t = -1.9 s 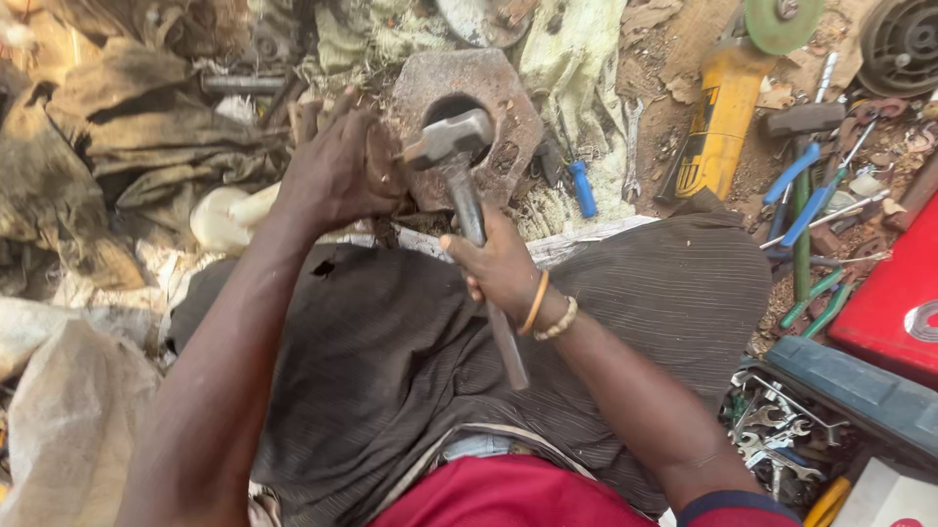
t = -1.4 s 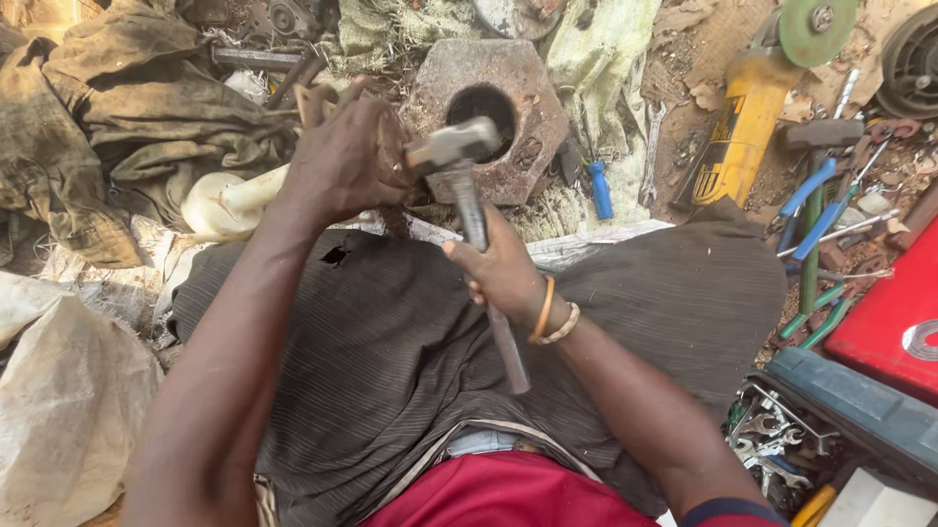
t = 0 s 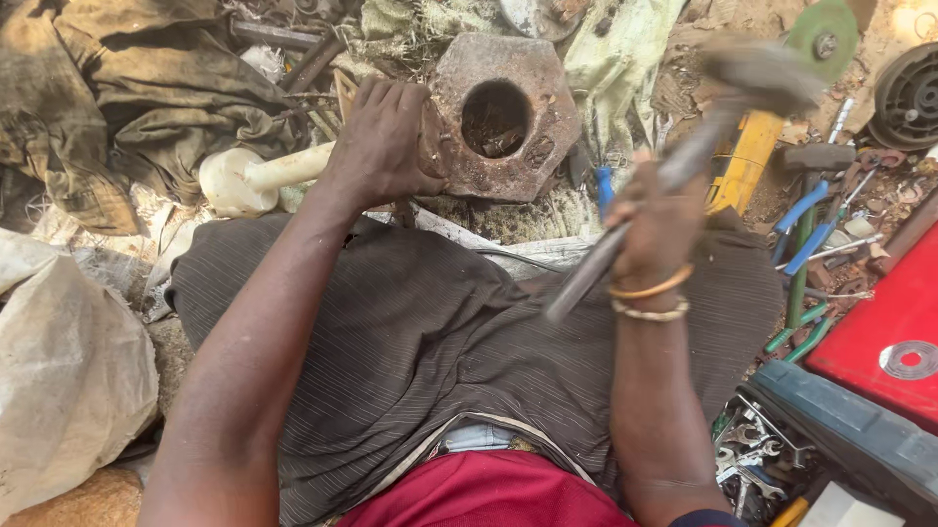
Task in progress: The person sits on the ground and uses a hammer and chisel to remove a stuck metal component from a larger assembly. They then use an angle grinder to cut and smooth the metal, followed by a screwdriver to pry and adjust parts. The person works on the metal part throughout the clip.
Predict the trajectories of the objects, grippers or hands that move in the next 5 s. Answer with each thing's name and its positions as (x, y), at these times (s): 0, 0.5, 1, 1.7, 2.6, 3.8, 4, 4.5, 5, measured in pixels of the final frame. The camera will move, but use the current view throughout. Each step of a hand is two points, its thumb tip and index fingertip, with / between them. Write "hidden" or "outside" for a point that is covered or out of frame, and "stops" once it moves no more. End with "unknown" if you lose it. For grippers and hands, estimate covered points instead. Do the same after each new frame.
metal-handled hammer: (682, 165) (618, 196) (552, 193) (690, 163) (514, 220) (509, 193) (707, 153) (685, 170) (521, 210)
rusty motor assembly with white plastic column: (334, 155) (334, 161) (317, 161) (337, 155) (344, 157) (335, 142) (332, 151) (342, 157) (358, 151)
left hand: (442, 187)/(421, 92) (443, 185)/(423, 93) (420, 182)/(398, 90) (451, 195)/(424, 69) (443, 170)/(427, 67) (437, 181)/(421, 83) (433, 182)/(419, 94) (440, 190)/(424, 96) (466, 180)/(447, 76)
right hand: (644, 152)/(656, 152) (590, 194)/(601, 183) (525, 196)/(535, 182) (669, 167)/(678, 144) (521, 205)/(524, 202) (481, 215)/(498, 212) (661, 155)/(670, 160) (635, 172)/(645, 170) (506, 213)/(518, 210)

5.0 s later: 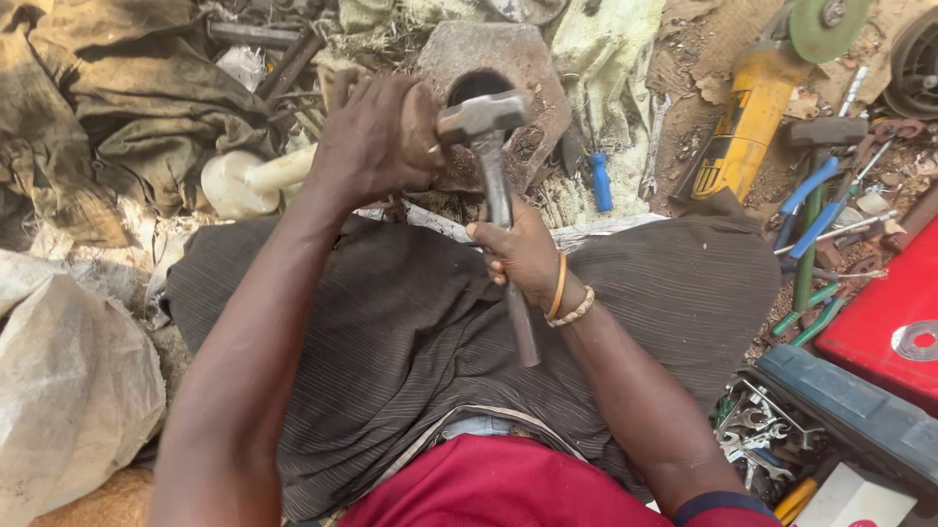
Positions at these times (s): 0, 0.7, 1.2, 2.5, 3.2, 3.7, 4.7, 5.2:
metal-handled hammer: (498, 212) (520, 297) (508, 302) stops
rusty motor assembly with white plastic column: (328, 158) (327, 186) (336, 168) (358, 166) (360, 158) (359, 152) (374, 154) (374, 154)
left hand: (441, 184)/(417, 79) (405, 212)/(340, 91) (369, 188)/(354, 135) (433, 171)/(423, 103) (412, 182)/(355, 64) (329, 159)/(333, 76) (367, 185)/(359, 157) (365, 186)/(361, 157)
right hand: (484, 216)/(496, 213) (506, 294)/(508, 281) (418, 200)/(424, 89) (444, 185)/(449, 91) (448, 185)/(458, 85) (458, 190)/(447, 87) (495, 256)/(535, 234) (489, 259)/(533, 230)

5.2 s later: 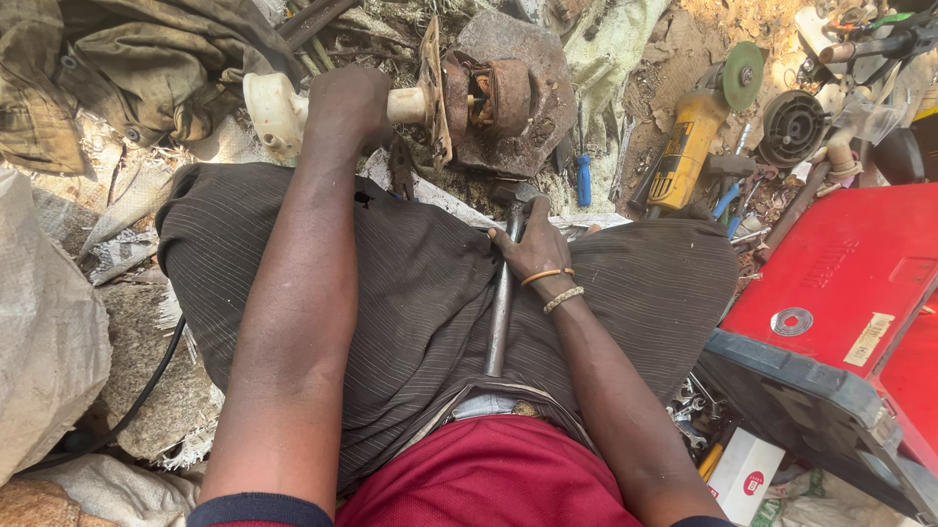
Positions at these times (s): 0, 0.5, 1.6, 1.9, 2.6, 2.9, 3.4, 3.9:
rusty motor assembly with white plastic column: (399, 105) (400, 104) (403, 108) (402, 107) (374, 67) (401, 85) stops
small rusty metal tool: (400, 167) (400, 167) (400, 167) (400, 167) (400, 167) (400, 167) (394, 177) (476, 203)
left hand: (376, 138)/(375, 107) (383, 137)/(379, 106) (392, 147)/(385, 111) (389, 144)/(386, 110) (357, 84)/(367, 52) (385, 126)/(370, 146) (398, 159)/(375, 145) (476, 185)/(472, 161)
right hand: (490, 231)/(533, 211) (500, 219)/(535, 206) (537, 122)/(533, 122) (539, 115)/(532, 126) (511, 137)/(507, 145) (481, 244)/(488, 237) (528, 247)/(535, 237) (505, 282)/(524, 224)

